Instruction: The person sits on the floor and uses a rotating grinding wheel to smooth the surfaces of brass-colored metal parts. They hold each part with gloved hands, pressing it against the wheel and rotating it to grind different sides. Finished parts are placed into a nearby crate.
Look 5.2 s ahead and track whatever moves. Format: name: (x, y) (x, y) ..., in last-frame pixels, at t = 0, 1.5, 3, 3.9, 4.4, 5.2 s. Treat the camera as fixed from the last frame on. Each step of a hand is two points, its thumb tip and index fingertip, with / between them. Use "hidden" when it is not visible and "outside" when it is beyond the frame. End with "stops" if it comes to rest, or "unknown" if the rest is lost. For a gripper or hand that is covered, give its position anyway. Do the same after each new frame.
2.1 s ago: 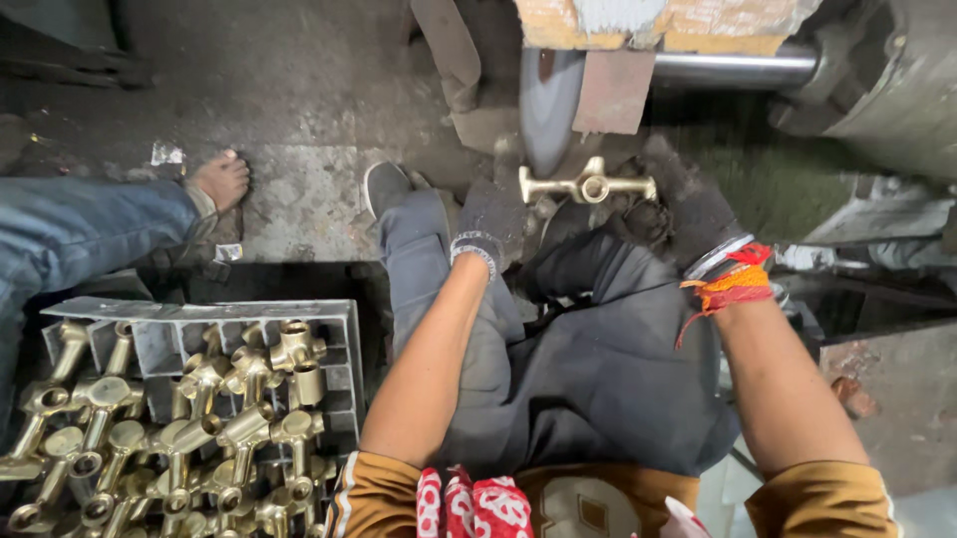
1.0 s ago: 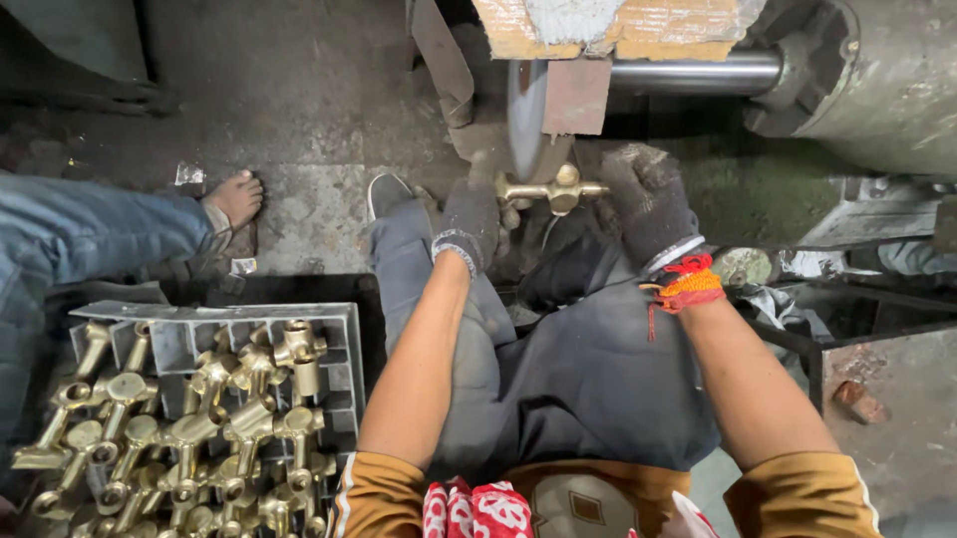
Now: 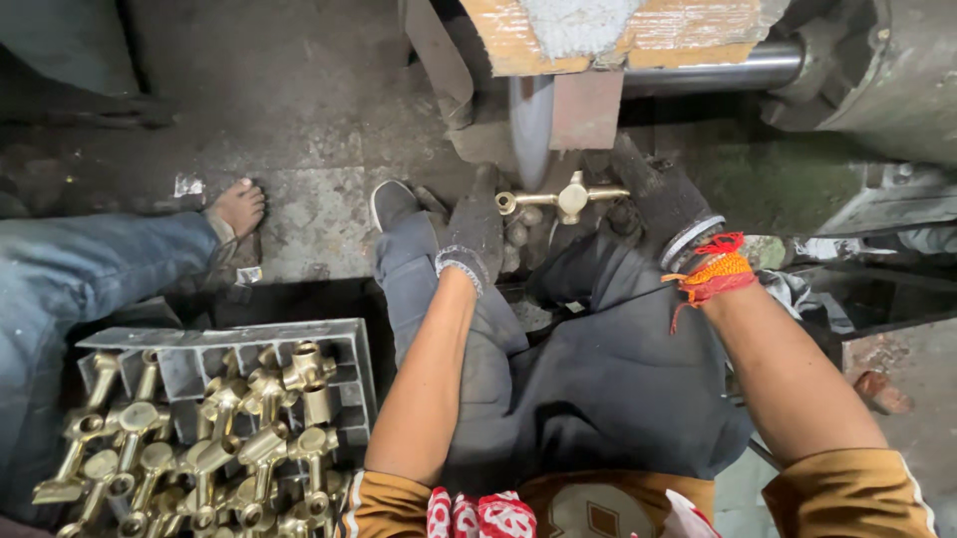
brass cross-shaped faucet body: (573, 197) (674, 473) (676, 385) (591, 197) (598, 205) (580, 184)
left hand: (487, 162)/(514, 192) (647, 310)/(652, 254) (569, 296)/(578, 296) (505, 167)/(531, 192) (508, 163)/(528, 197) (497, 157)/(523, 194)
right hand: (630, 186)/(614, 140) outside (703, 438)/(732, 417) (636, 223)/(641, 176) (639, 218)/(650, 222) (626, 175)/(613, 161)

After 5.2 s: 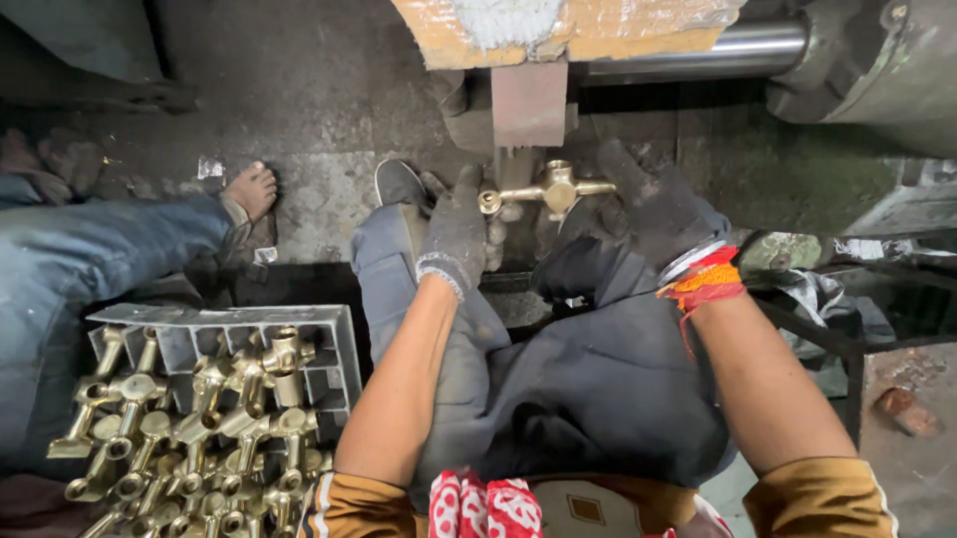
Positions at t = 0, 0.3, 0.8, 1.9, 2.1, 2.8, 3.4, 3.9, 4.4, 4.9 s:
brass cross-shaped faucet body: (559, 191) (550, 198) (559, 202) (553, 194) (547, 191) (570, 189) (558, 182) (569, 413) (603, 494) (593, 469)
left hand: (471, 165)/(499, 201) (464, 173)/(500, 216) (473, 202)/(476, 182) (473, 190)/(474, 167) (466, 180)/(470, 187) (476, 152)/(507, 184) (471, 151)/(494, 189) (528, 252)/(555, 242) (588, 328)/(618, 290) (548, 318)/(575, 278)
right hand: (610, 182)/(598, 168) (590, 192)/(582, 150) (614, 171)/(593, 225) (610, 197)/(594, 177) (609, 193)/(590, 168) (628, 188)/(619, 157) (596, 156)/(589, 195) (539, 492)/(577, 467) outside outside

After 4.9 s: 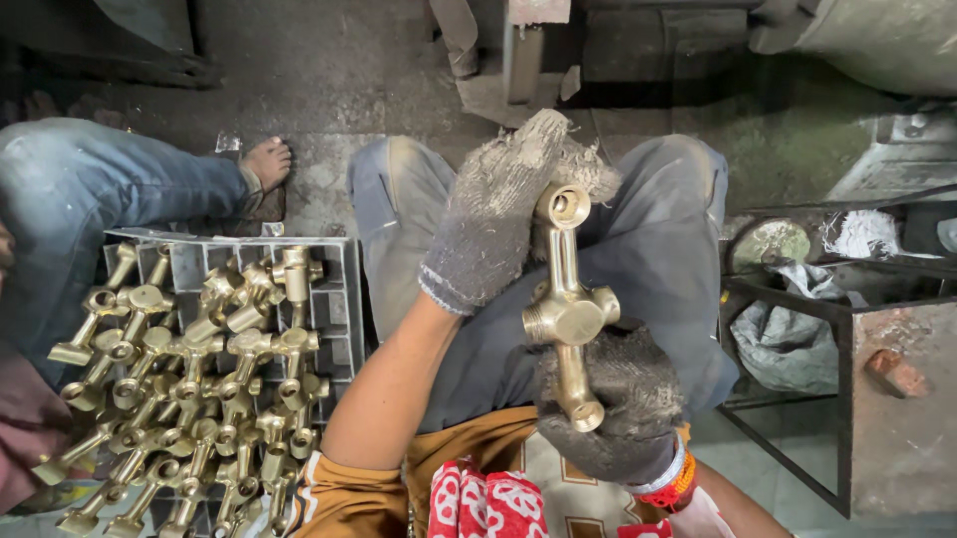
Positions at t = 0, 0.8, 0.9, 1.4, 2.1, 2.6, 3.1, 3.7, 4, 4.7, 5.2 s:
brass cross-shaped faucet body: (571, 315) (543, 126) (532, 114) (552, 117) (549, 134) (542, 115) (541, 117) (542, 117) (558, 101) (550, 110) (558, 109)
left hand: (532, 188)/(554, 127) (464, 90)/(494, 138) (456, 85)/(492, 129) (471, 83)/(503, 125) (464, 89)/(492, 126) (450, 74)/(490, 134) (453, 78)/(494, 130) (453, 68)/(489, 117) (468, 112)/(472, 74) (485, 104)/(486, 91) (492, 142)/(490, 87)
right hand: (547, 410)/(563, 399) (585, 102)/(583, 99) (557, 112)/(566, 101) (598, 92)/(590, 94) (597, 149)/(611, 109) (585, 91)/(583, 97) (578, 84)/(575, 108) (586, 85)/(580, 121) (610, 111)/(618, 93) (589, 87)/(594, 103) (597, 79)/(589, 96)

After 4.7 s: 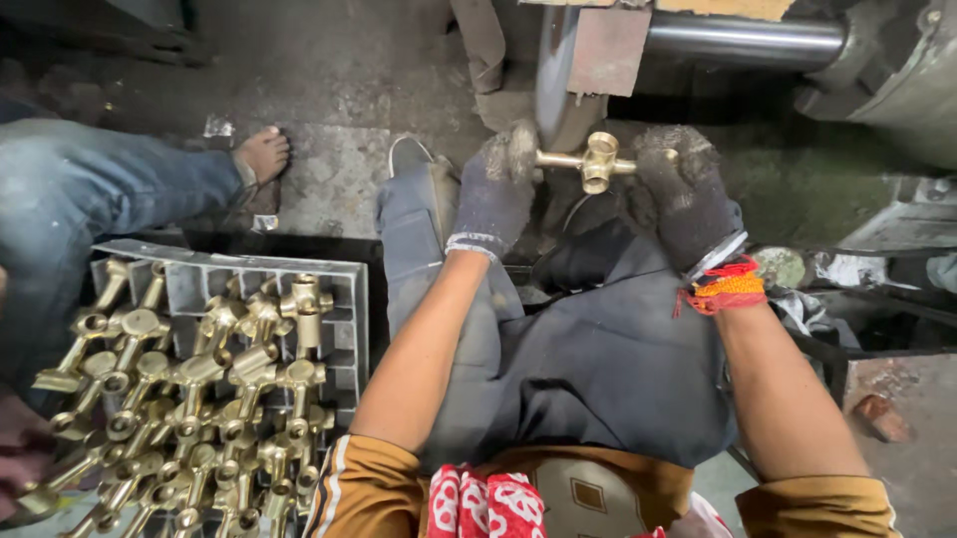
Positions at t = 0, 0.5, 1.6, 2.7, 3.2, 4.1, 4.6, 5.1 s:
brass cross-shaped faucet body: (597, 163) (602, 157) (599, 166) (618, 349) (688, 424) (639, 408) (626, 400) (621, 400)
left hand: (525, 144)/(525, 129) (522, 173)/(527, 118) (515, 119)/(535, 167) (569, 172)/(609, 190) (674, 263)/(717, 204) (640, 207)/(661, 197) (635, 217)/(648, 168) (642, 240)/(657, 184)
right hand: (646, 151)/(647, 165) (655, 143)/(643, 156) (652, 137)/(626, 160) (557, 424)/(618, 419) (600, 511)/(649, 504) (575, 493)/(604, 496) (570, 478)/(597, 480) (572, 474)/(586, 473)

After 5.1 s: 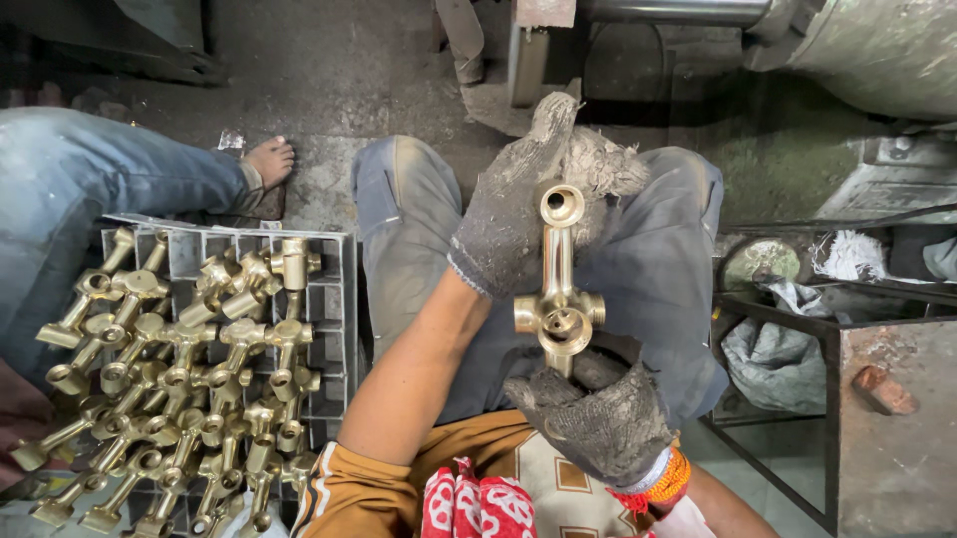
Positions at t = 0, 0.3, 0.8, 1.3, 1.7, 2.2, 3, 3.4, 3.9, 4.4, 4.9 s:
brass cross-shaped faucet body: (561, 317) (558, 317) (553, 319) (551, 319) (558, 304) (553, 138) (546, 118) (552, 121) (545, 119) (541, 221) (594, 322)
left hand: (576, 172)/(581, 115) (578, 162)/(580, 117) (569, 181)/(575, 120) (568, 169)/(578, 119) (565, 191)/(558, 119) (455, 83)/(481, 96) (470, 98)/(504, 127) (507, 138)/(470, 101) (463, 95)/(497, 151) (457, 100)/(481, 113) (597, 162)/(613, 141)
right hand: (516, 392)/(527, 387) (523, 390)/(522, 378) (524, 379)/(537, 358) (526, 375)/(534, 358) (539, 363)/(542, 341) (593, 151)/(608, 123) (576, 99)/(580, 85) (579, 89)/(580, 82) (585, 107)/(585, 96) (543, 304)/(566, 266) (538, 421)/(573, 376)

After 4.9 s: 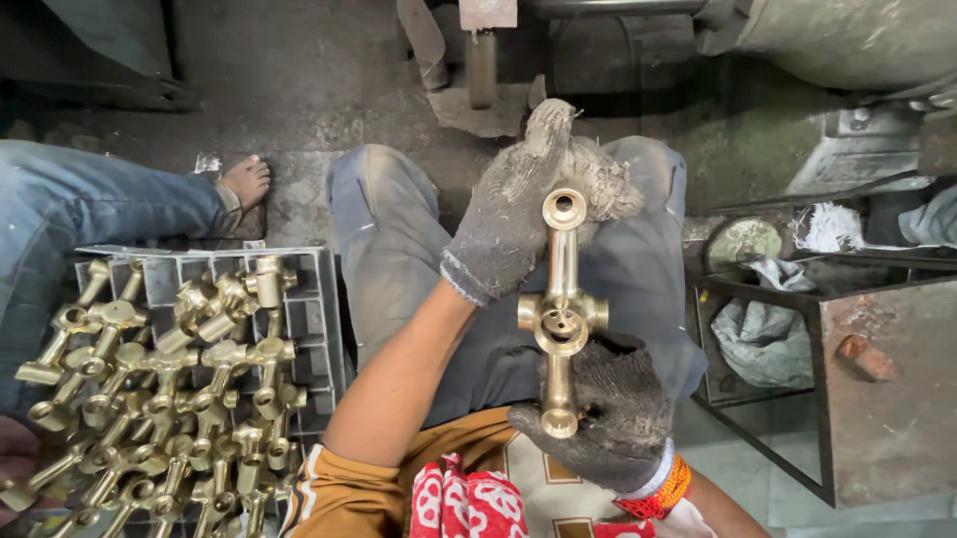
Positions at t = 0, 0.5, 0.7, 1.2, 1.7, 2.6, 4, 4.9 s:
brass cross-shaped faucet body: (562, 317) (560, 323) (558, 323) (555, 321) (554, 325) (539, 319) (504, 123) (509, 127)
left hand: (554, 161)/(569, 140) (549, 199)/(561, 147) (545, 186)/(561, 161) (533, 187)/(550, 142) (527, 211)/(546, 147) (511, 207)/(526, 149) (421, 109)/(449, 142) (418, 91)/(460, 145)
right hand: (515, 419)/(545, 371) (517, 427)/(546, 385) (516, 424)/(543, 384) (517, 429)/(545, 400) (521, 396)/(528, 385) (508, 439)/(529, 403) (531, 117)/(539, 95) (543, 161)/(544, 108)

